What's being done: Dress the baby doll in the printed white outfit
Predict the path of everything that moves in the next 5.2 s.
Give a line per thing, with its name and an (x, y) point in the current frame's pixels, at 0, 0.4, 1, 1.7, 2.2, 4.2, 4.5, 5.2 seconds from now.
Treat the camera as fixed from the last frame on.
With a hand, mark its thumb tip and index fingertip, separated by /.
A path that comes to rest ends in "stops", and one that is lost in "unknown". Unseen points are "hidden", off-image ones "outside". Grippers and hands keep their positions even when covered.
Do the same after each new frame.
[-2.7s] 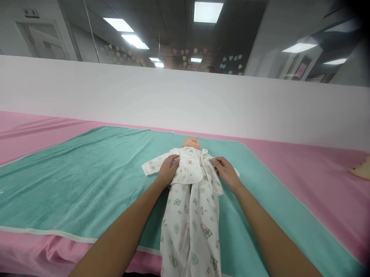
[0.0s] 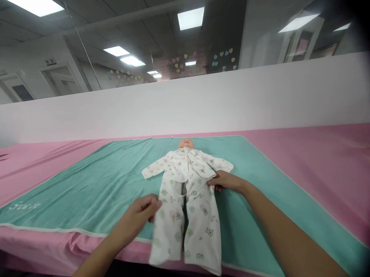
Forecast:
white printed baby pants: (186, 217) (189, 219) (189, 215) (190, 210) (190, 210) (181, 204) (181, 213) (176, 200)
left hand: (159, 199)/(148, 213) (170, 250)/(177, 234) unknown
right hand: (208, 182)/(213, 187) (208, 168)/(211, 174) (199, 173)/(207, 181) (203, 165)/(202, 159) (191, 157)/(193, 157) (194, 163)/(194, 162) (194, 165)/(195, 165) (202, 158)/(202, 158)

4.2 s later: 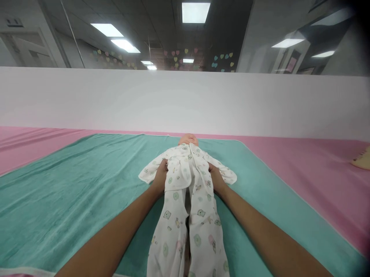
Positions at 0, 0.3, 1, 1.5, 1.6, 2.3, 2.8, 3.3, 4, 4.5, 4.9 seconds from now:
white printed baby shirt: (188, 165) (187, 166) (187, 168) (184, 168) (184, 167) (182, 171) (185, 171) stops
white printed baby pants: (188, 227) (191, 242) (186, 226) stops
right hand: (199, 171)/(198, 169) (199, 173)/(200, 172) (208, 165)/(208, 165) (189, 172)/(188, 161) (189, 172)/(188, 160) (187, 153)/(189, 156) (189, 148)/(187, 151) (188, 150)/(187, 150) (186, 153)/(188, 150) stops

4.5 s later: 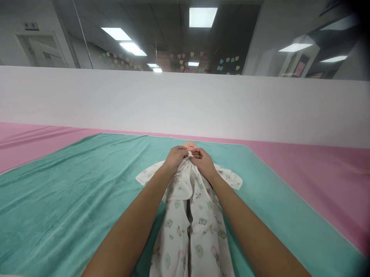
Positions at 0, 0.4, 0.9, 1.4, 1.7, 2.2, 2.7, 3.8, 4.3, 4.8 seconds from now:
left hand: (189, 155)/(188, 150) (189, 154)/(189, 151) (189, 157)/(188, 151) (190, 156)/(188, 151) (193, 155)/(190, 152) (192, 156)/(189, 151) (191, 157)/(188, 152) (192, 158)/(190, 153) (188, 158)/(187, 161) (191, 167)/(191, 166)
right hand: (190, 157)/(192, 152) (190, 157)/(192, 153) (191, 158)/(192, 153) (191, 157)/(192, 156) (192, 157)/(193, 156) (192, 156)/(194, 155) (191, 157)/(193, 155) (193, 156)/(193, 154) (187, 169)/(191, 161) (194, 164)/(197, 169)

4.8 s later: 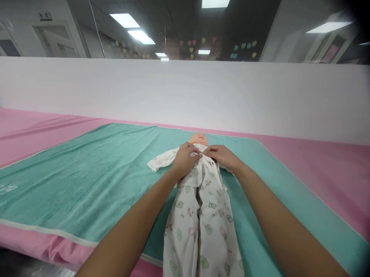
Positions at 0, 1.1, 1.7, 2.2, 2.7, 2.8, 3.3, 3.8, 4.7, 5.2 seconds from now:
right hand: (204, 153)/(206, 158) (204, 155)/(203, 154) (205, 157)/(203, 154) (206, 156)/(202, 156) (204, 156)/(203, 156) (203, 156)/(203, 157) (202, 155)/(202, 158) (203, 155)/(204, 157) (204, 161)/(203, 157) (203, 157)/(203, 158)

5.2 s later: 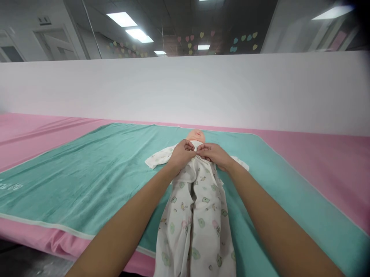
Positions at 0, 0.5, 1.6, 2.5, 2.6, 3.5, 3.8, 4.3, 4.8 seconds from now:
left hand: (195, 154)/(194, 149) (194, 154)/(194, 148) (194, 161)/(195, 164) (199, 162)/(198, 167) (198, 162)/(198, 166) (197, 168)/(197, 167) (193, 170)/(197, 165) (196, 167)/(197, 162) (188, 188)/(191, 177)
right hand: (197, 152)/(198, 154) (198, 151)/(199, 154) (203, 159)/(204, 167) (202, 163)/(201, 171) (202, 164)/(201, 171) (201, 173)/(200, 171) (201, 173)/(201, 170) (201, 165)/(201, 169) (210, 188)/(222, 190)

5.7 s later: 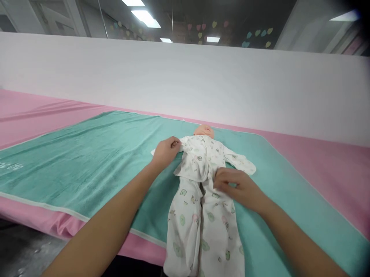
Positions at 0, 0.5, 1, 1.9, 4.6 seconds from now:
white printed baby shirt: (202, 158) (204, 157) (206, 158) (207, 158) (217, 159)
left hand: (180, 145)/(181, 147) (160, 145)/(152, 149) (157, 150)/(157, 143) (174, 152)/(174, 140) (177, 224)/(189, 210)
right hand: (216, 179)/(219, 188) (250, 163)/(253, 169) (261, 160)/(262, 164) (247, 165)/(249, 154) outside/(253, 276)

